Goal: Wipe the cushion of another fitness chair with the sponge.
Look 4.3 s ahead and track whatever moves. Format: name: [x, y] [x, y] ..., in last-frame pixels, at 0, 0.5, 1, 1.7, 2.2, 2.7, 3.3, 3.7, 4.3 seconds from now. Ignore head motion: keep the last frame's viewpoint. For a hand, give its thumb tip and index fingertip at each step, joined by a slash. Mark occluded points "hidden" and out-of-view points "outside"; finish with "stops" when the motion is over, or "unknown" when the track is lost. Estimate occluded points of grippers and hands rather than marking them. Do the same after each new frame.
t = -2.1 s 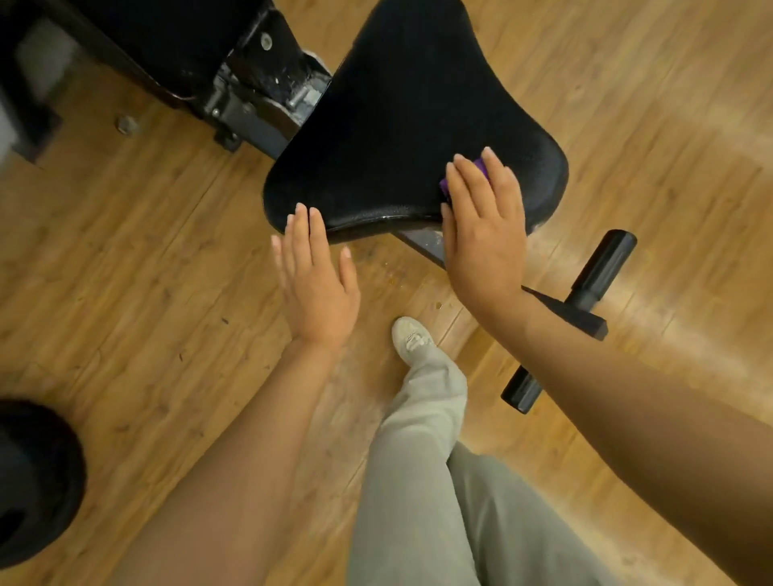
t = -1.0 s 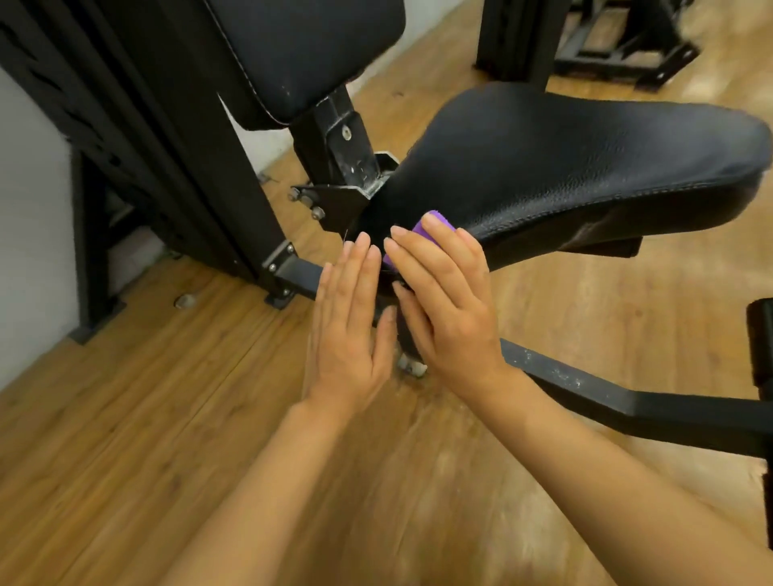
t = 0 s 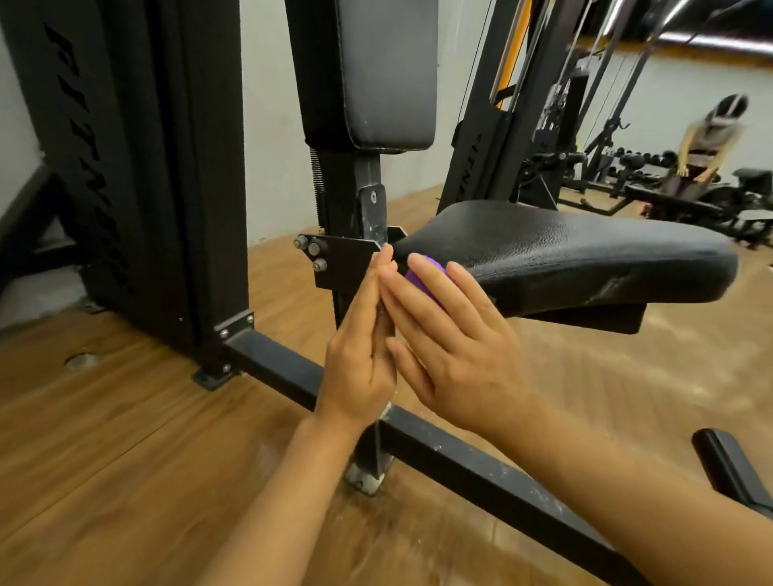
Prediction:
purple sponge: [425, 279] [472, 311] [410, 316] [487, 309] [539, 305] hidden hidden hidden [628, 268]
left hand: [396, 308]/[378, 258] [394, 307]/[379, 258] [397, 303]/[384, 260] [416, 297]/[415, 252] [454, 290]/[451, 255] [470, 285]/[462, 257] [487, 283]/[472, 254] [497, 283]/[478, 256] [514, 287]/[495, 252]
right hand: [394, 320]/[387, 277] [466, 322]/[473, 270] [414, 314]/[399, 276] [429, 306]/[426, 269] [536, 299]/[550, 255] [523, 292]/[520, 256] [530, 262]/[516, 234] [596, 281]/[597, 246] [552, 265]/[548, 235]

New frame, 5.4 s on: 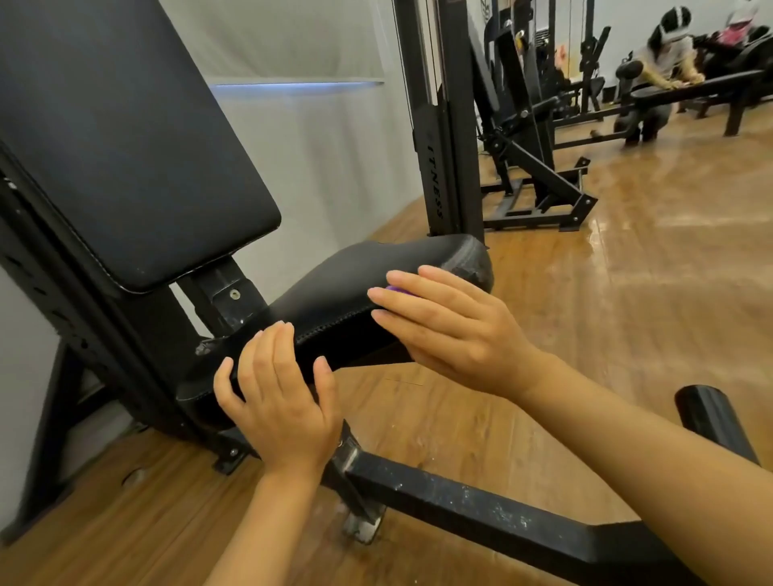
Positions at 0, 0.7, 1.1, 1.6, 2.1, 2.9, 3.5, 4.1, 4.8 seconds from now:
purple sponge: [402, 294] [435, 270] [378, 315] [347, 313] [329, 192] hidden hidden outside outside
left hand: [310, 352]/[280, 324] [310, 357]/[280, 324] [312, 353]/[282, 322] [310, 357]/[292, 334] [238, 237]/[236, 217] unknown
right hand: [401, 316]/[379, 296] [419, 292]/[414, 269] [355, 345]/[337, 326] [337, 347]/[329, 329] [316, 209]/[297, 176] unknown

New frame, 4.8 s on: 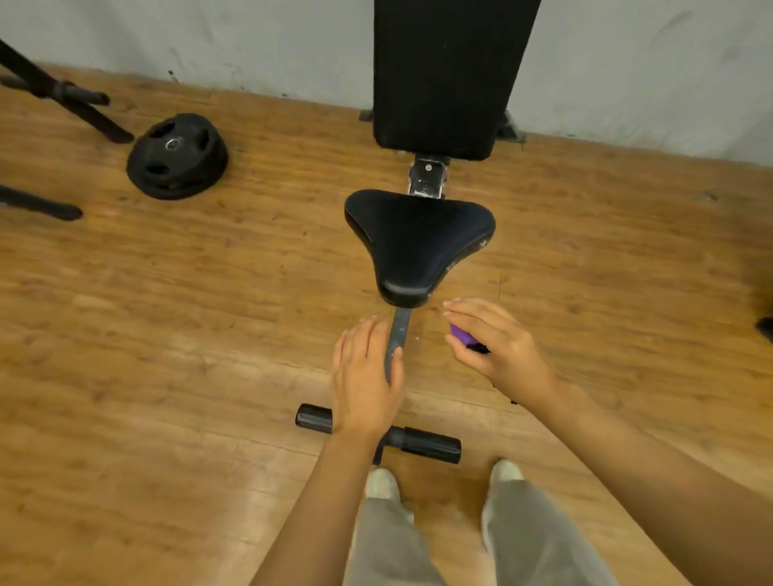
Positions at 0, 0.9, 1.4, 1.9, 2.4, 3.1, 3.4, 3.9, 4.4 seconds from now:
purple sponge: [466, 337] [411, 309] [399, 309] [417, 304] [438, 283] [448, 275] [442, 286] [457, 267] [465, 261]
left hand: [396, 347]/[386, 325] [382, 302]/[383, 280] [387, 299]/[383, 281] [401, 300]/[386, 278] [421, 290]/[405, 273] [421, 288]/[413, 274] [421, 288]/[413, 275] [432, 273]/[425, 265] [430, 270]/[427, 264]
right hand: [449, 334]/[447, 310] [406, 311]/[404, 283] [394, 302]/[392, 288] [412, 301]/[411, 282] [435, 278]/[434, 260] [442, 267]/[438, 253] [431, 278]/[430, 267] [451, 258]/[450, 244] [462, 247]/[465, 239]

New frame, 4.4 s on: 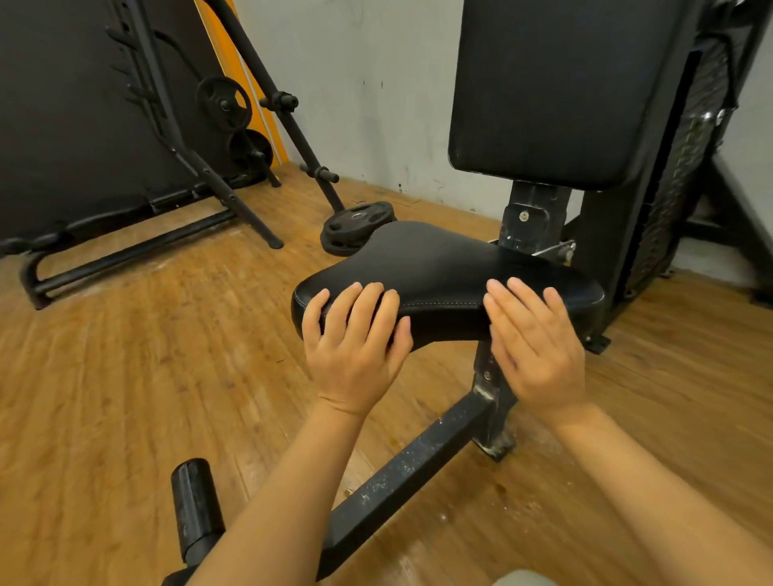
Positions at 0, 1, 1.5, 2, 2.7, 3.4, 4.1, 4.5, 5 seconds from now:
purple sponge: [485, 337] [540, 341] [574, 319] [572, 311] [587, 311] [426, 327] [372, 327] [263, 65] hidden
left hand: [395, 309]/[387, 290] [459, 315]/[448, 288] [457, 304]/[446, 285] [457, 305]/[446, 285] [457, 312]/[446, 284] [392, 331]/[367, 295] [317, 333]/[320, 296] [42, 176]/[158, 136] unknown
right hand: [500, 316]/[496, 288] [528, 309]/[531, 278] [570, 307]/[580, 268] [559, 289]/[566, 261] [572, 297]/[576, 262] [414, 307]/[412, 276] [345, 306]/[346, 289] [188, 39]/[228, 91] unknown

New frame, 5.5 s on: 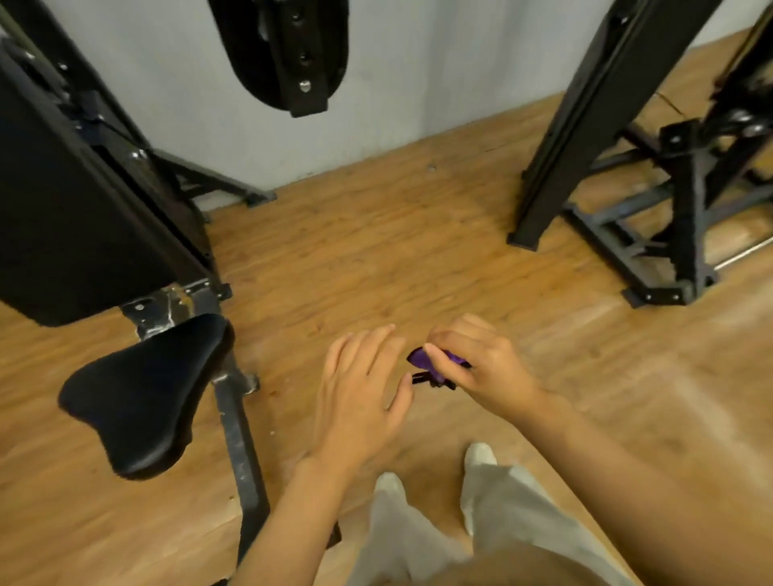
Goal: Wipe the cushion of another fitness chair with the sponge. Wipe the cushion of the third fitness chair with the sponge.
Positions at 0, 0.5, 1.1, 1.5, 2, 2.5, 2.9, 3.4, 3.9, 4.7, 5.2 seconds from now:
purple sponge: [437, 364] [747, 373] outside outside outside outside outside outside outside outside outside
left hand: [405, 372]/[401, 341] [687, 361]/[689, 330] outside outside outside outside outside outside outside outside outside
right hand: [427, 339]/[428, 346] [726, 341]/[712, 343] outside outside outside outside outside outside outside outside outside

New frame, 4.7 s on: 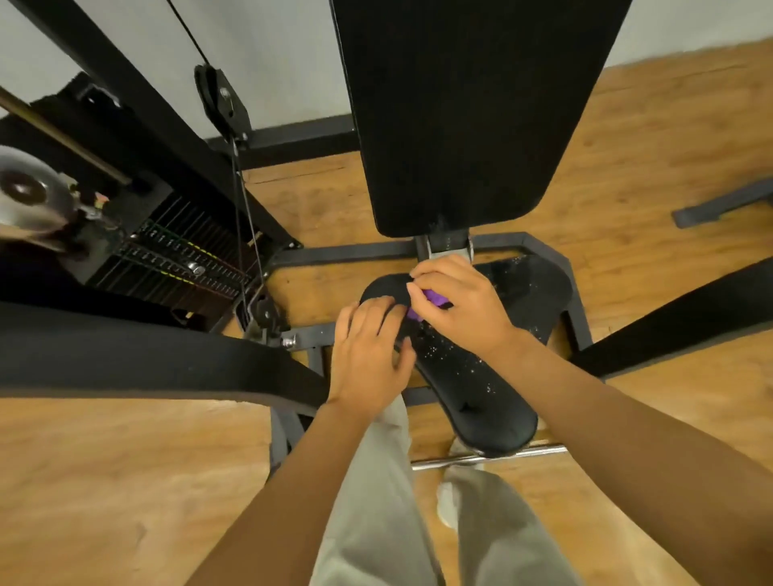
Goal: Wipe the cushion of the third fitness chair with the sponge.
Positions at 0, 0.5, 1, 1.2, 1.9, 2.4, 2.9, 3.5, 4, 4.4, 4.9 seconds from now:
purple sponge: [429, 302] [392, 276] [390, 299] [378, 291] [380, 316] [379, 321] [369, 290] [387, 288] [403, 295] [421, 306] [419, 273]
left hand: [405, 339]/[400, 310] [387, 324]/[376, 306] [381, 327]/[368, 305] [381, 327]/[363, 306] [385, 335]/[356, 307] [386, 336]/[359, 309] [389, 340]/[358, 309] [390, 334]/[369, 304] [396, 326]/[377, 298] [397, 323]/[377, 297] [400, 318]/[384, 295]
right hand: [413, 281]/[414, 281] [381, 264]/[383, 266] [388, 315]/[379, 283] [379, 299]/[366, 279] [376, 322]/[370, 306] [375, 327]/[364, 312] [364, 295]/[359, 275] [389, 291]/[384, 279] [407, 306]/[396, 287] [428, 320]/[414, 301] [423, 286]/[414, 266]

